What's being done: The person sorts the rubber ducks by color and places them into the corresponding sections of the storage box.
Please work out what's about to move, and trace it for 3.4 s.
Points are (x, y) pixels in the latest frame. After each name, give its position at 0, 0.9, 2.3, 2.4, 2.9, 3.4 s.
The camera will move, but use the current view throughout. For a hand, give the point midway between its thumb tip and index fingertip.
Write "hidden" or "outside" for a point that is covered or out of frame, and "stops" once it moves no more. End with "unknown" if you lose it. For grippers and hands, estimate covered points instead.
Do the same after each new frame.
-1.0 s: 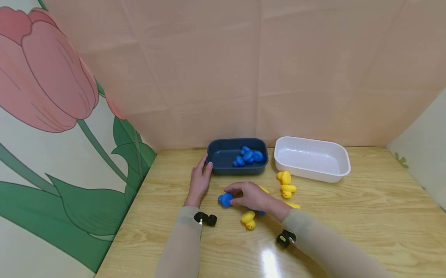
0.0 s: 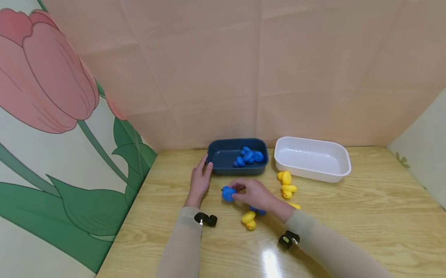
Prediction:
blue rubber duck: (229, 194) (238, 165) (244, 146) (244, 147) (225, 157) (225, 157)
right hand: (238, 192) (248, 166) (254, 146) (253, 146) (254, 146) (257, 155)

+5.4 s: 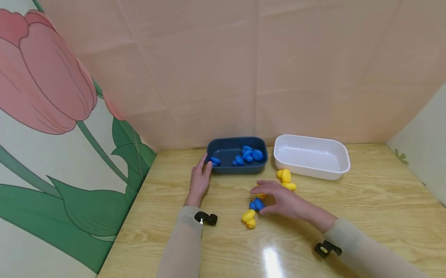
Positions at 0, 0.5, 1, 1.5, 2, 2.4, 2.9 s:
blue rubber duck: (256, 205) (256, 205) (257, 205) (256, 196) (256, 176) (255, 166) (252, 157)
right hand: (264, 203) (264, 205) (264, 208) (264, 198) (264, 179) (262, 168) (260, 159)

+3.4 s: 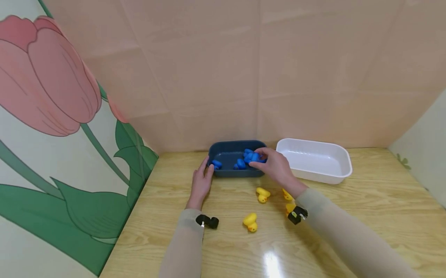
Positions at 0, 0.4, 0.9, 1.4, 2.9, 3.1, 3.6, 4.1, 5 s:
right hand: (261, 159) (261, 158) (265, 157) (273, 157) (323, 157) (331, 157) (347, 156) (351, 161) (346, 157)

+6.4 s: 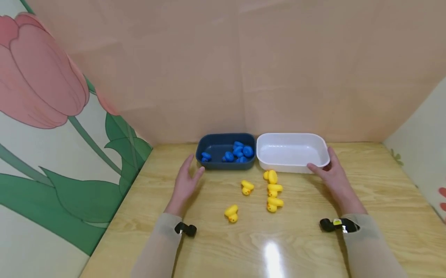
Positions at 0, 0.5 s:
left hand: (206, 160) (227, 182)

